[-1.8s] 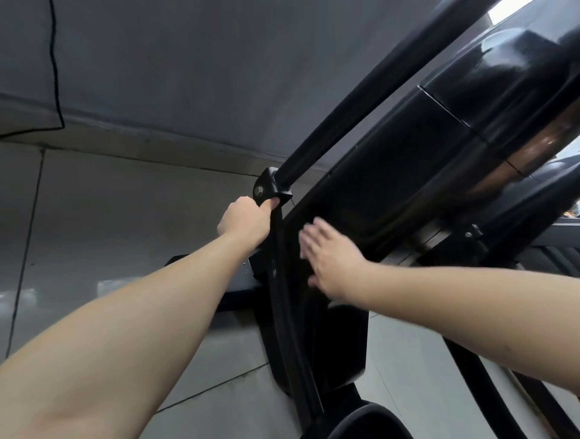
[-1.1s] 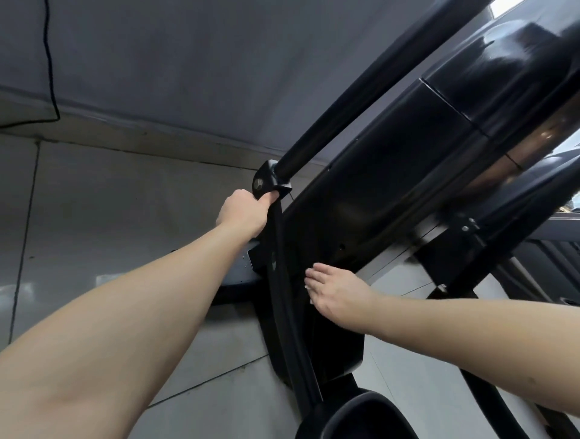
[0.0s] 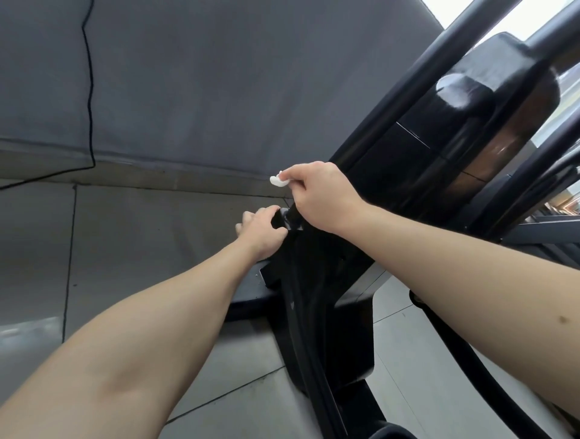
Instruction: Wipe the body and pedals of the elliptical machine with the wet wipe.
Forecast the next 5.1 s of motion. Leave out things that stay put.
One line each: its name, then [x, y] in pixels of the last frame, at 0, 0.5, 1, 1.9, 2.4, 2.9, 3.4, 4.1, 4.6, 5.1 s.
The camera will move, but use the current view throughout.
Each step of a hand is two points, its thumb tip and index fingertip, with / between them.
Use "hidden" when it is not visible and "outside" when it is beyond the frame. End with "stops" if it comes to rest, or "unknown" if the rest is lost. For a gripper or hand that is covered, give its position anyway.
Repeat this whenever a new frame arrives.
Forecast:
white wet wipe: [279, 180] [281, 188] [291, 224] [288, 237] [281, 250] [279, 287] [270, 257] [289, 331] [285, 349] [303, 367]
black elliptical swing arm with pedal link: [399, 101] [419, 111] [384, 239] stops
left hand: [281, 230]/[280, 210] [284, 250]/[291, 240] [246, 283]/[235, 291] [210, 296]/[203, 299] [216, 299]/[209, 302] [215, 299]/[211, 300] [210, 294]/[208, 300] [206, 297]/[205, 306] [206, 298]/[202, 310] [208, 297]/[206, 307]
right hand: [299, 178]/[281, 175] [300, 189]/[287, 189] [305, 229]/[303, 225] [293, 263]/[287, 229] [286, 270]/[278, 240] [290, 300]/[274, 280] [265, 278]/[272, 246] [303, 371]/[286, 333] [296, 387]/[281, 354] [313, 416]/[305, 367]

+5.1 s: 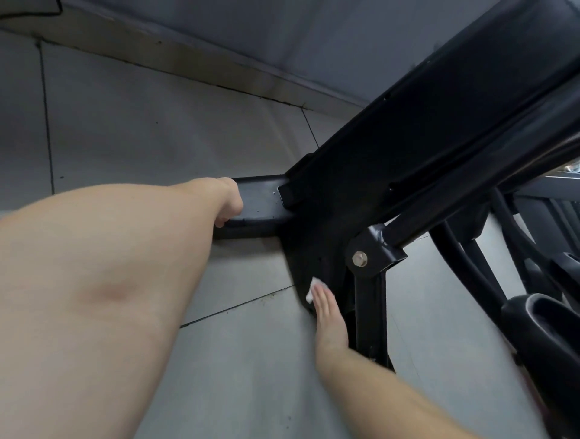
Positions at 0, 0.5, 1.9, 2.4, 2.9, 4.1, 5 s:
white wet wipe: [314, 289] [317, 207] [271, 168] [217, 183] [289, 206] [243, 212] [533, 105]
left hand: [224, 210]/[221, 221] [220, 205]/[216, 216] [178, 198]/[181, 204] [178, 197]/[179, 202] [176, 197]/[182, 204] [232, 202]/[250, 203] [567, 78]/[561, 71]
right hand: [319, 330]/[316, 289] [293, 239]/[315, 209] [236, 177]/[275, 167] [196, 214]/[208, 189] [261, 214]/[293, 208] [245, 204]/[237, 210] [568, 104]/[578, 113]

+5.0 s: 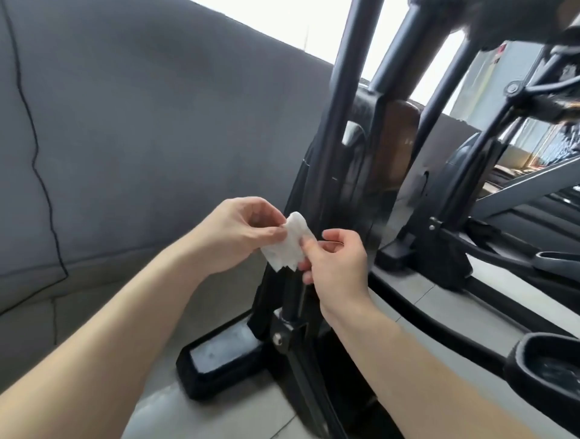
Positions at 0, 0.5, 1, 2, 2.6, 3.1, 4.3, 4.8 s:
white wet wipe: [287, 243] [314, 201] outside outside [329, 82] [307, 159] [286, 233] [286, 289]
left hand: [286, 230]/[284, 228] [314, 183]/[320, 182] outside outside [287, 64]/[296, 60] [274, 130]/[283, 126] [243, 260]/[253, 253] [244, 294]/[256, 290]
right hand: [306, 233]/[317, 232] [325, 196]/[324, 194] outside outside [313, 53]/[316, 90] [289, 142]/[295, 162] [266, 223]/[276, 234] [274, 291]/[275, 299]

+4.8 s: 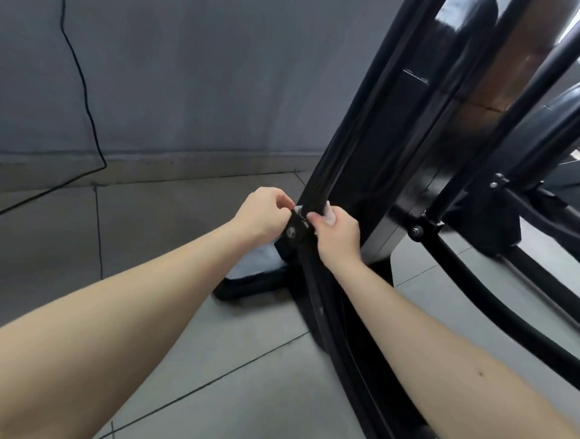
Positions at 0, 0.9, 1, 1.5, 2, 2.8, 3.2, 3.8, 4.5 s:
white wet wipe: [327, 215] [310, 273] [305, 264] [320, 317] [325, 339] [319, 320] [307, 273] [316, 314] [341, 384]
left hand: [282, 211]/[294, 210] [280, 269]/[287, 273] [280, 272]/[288, 275] [275, 291]/[273, 303] [278, 301]/[275, 312] [276, 304]/[275, 313] [272, 302]/[268, 307] [270, 302]/[264, 311] [274, 306]/[267, 312]
right hand: [314, 214]/[314, 222] [314, 261]/[317, 264] [308, 249]/[317, 253] [322, 312]/[337, 320] [325, 335]/[345, 347] [319, 318]/[331, 330] [312, 278]/[305, 275] [329, 361]/[316, 318] [364, 412]/[348, 397]

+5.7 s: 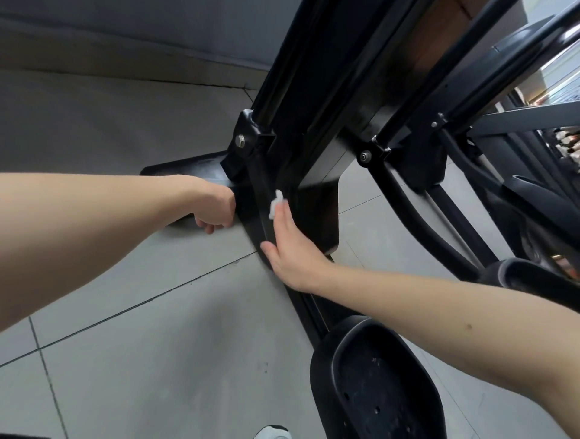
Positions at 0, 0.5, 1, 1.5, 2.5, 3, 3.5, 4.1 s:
white wet wipe: [275, 205] [270, 165] [264, 235] [101, 134] hidden hidden hidden hidden
left hand: [222, 220]/[216, 228] [219, 215]/[212, 225] [185, 224]/[192, 240] [53, 88]/[40, 108] unknown
right hand: [266, 243]/[280, 198] [266, 178]/[257, 174] [259, 234]/[257, 230] [128, 135]/[138, 114] unknown

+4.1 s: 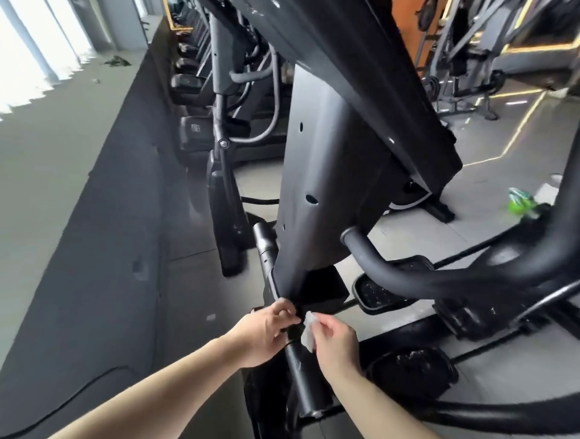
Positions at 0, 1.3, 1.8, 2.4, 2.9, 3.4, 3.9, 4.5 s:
white wet wipe: [308, 331] [316, 351] [294, 338] [289, 342] [300, 324] [298, 323] [296, 355] [316, 395]
left hand: [284, 329]/[301, 319] [270, 329]/[298, 314] [257, 306]/[288, 310] [249, 297]/[265, 309] [246, 299]/[256, 312] [251, 291]/[261, 302] [257, 285]/[265, 298] [255, 285]/[261, 297]
right hand: [308, 316]/[304, 328] [288, 380]/[306, 349] [266, 334]/[296, 330] [257, 339]/[286, 335] [268, 338]/[300, 316] [268, 342]/[295, 319] [260, 333]/[290, 346] [286, 368]/[324, 389]

